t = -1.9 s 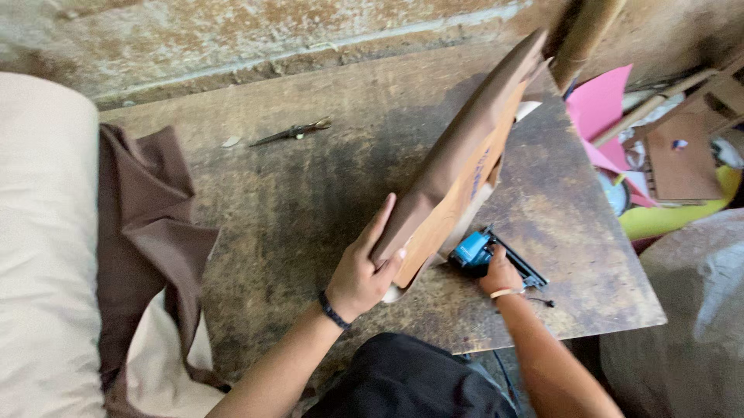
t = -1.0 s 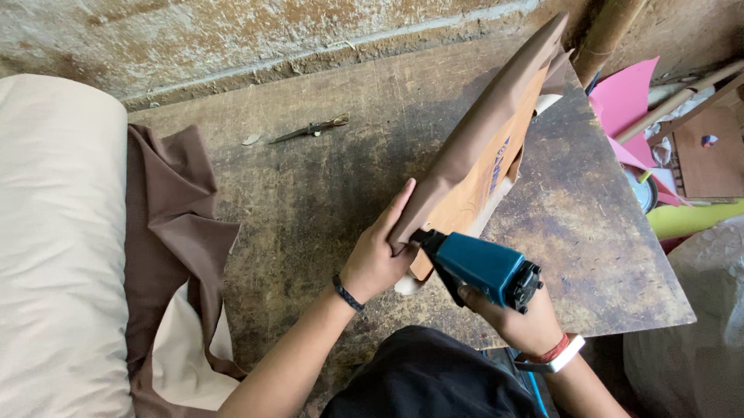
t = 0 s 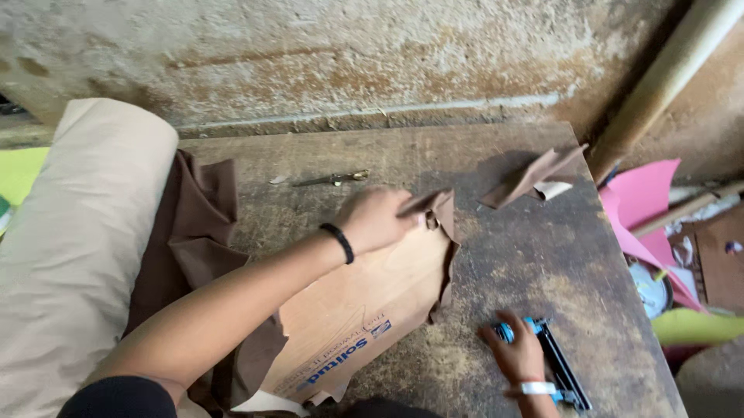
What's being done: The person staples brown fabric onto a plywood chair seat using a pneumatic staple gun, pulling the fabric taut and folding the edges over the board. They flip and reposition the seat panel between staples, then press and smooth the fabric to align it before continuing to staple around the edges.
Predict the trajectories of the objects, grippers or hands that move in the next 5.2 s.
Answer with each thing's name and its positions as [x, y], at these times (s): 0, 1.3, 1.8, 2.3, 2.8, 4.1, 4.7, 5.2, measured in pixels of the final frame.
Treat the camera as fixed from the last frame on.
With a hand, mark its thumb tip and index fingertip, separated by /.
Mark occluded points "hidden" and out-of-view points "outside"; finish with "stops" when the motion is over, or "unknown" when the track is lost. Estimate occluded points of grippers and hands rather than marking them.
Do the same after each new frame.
plywood chair seat covered in brown fabric: [349, 302] [350, 312] [363, 304] [356, 308] [355, 306] [398, 253] [384, 254] [393, 260]
blue pneumatic staple gun: [537, 358] [541, 358] [533, 347] [490, 263] [484, 263] [481, 352] stops
left hand: [416, 222]/[404, 212] [432, 227]/[427, 200] [435, 229]/[433, 198] [431, 231]/[428, 209] [423, 235]/[424, 206] [347, 314]/[341, 251] [343, 304]/[335, 246] [310, 299]/[354, 254]
right hand: [482, 325]/[499, 309] [433, 243]/[418, 258] [517, 355]/[541, 337] [465, 281]/[471, 259] [462, 282]/[465, 263] [344, 288]/[349, 299] [377, 284]/[366, 291] [394, 282]/[382, 282]

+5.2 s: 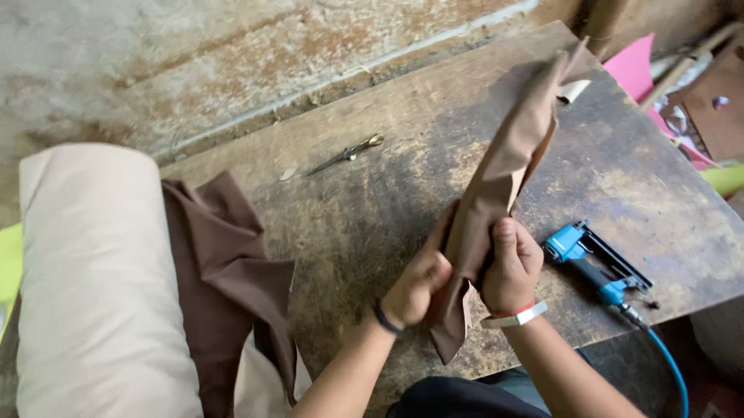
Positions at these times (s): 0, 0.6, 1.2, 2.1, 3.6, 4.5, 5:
plywood chair seat covered in brown fabric: [500, 197] [485, 185] [499, 199] [498, 199] [491, 213] [494, 196] [457, 264]
blue pneumatic staple gun: [595, 265] [595, 265] [612, 256] [556, 274] [552, 264] [603, 251] [607, 251]
left hand: [439, 266]/[449, 208] [457, 244]/[436, 187] [456, 257]/[422, 212] [455, 253]/[430, 201] [452, 268]/[419, 227] [448, 260]/[419, 268] [467, 201]/[429, 178]
right hand: [504, 221]/[484, 227] [467, 223]/[456, 236] [531, 257]/[543, 242] [532, 296]/[522, 270] [538, 282]/[532, 273] [589, 273]/[572, 242] [527, 207]/[505, 202]

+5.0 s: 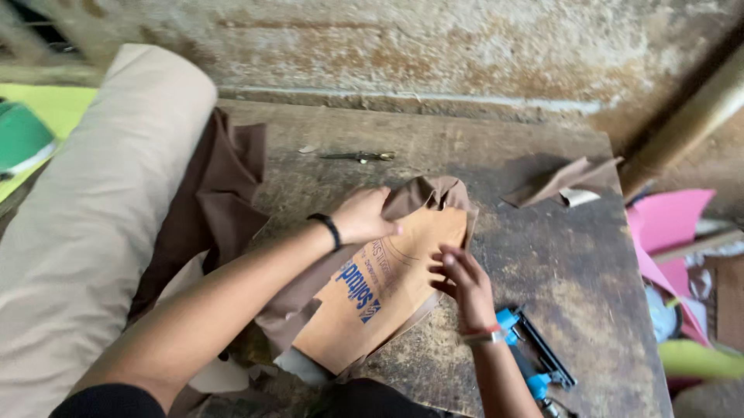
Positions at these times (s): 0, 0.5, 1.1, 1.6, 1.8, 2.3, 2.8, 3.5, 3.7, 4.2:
plywood chair seat covered in brown fabric: [372, 276] [372, 248] [367, 253] [371, 247] [375, 245] [372, 265] [385, 275] [368, 270] [369, 263] [379, 226]
blue pneumatic staple gun: [529, 351] [529, 351] [529, 351] [529, 351] [529, 351] [518, 344] [462, 346] [350, 347] [360, 340] [490, 348]
left hand: [405, 230]/[390, 199] [275, 237]/[337, 230] [305, 295]/[297, 259] [296, 298]/[291, 257] [303, 286]/[306, 247] [307, 305]/[305, 253] [320, 313]/[316, 259] [314, 302]/[314, 248] [321, 306]/[311, 255] [357, 202]/[344, 175]
right hand: [450, 259]/[441, 250] [338, 276]/[332, 286] [309, 262]/[319, 282] [324, 284]/[327, 297] [323, 289]/[329, 303] [479, 342]/[508, 313] [452, 358]/[456, 355] [351, 372]/[356, 353] [353, 363]/[366, 359] [473, 359]/[493, 347]

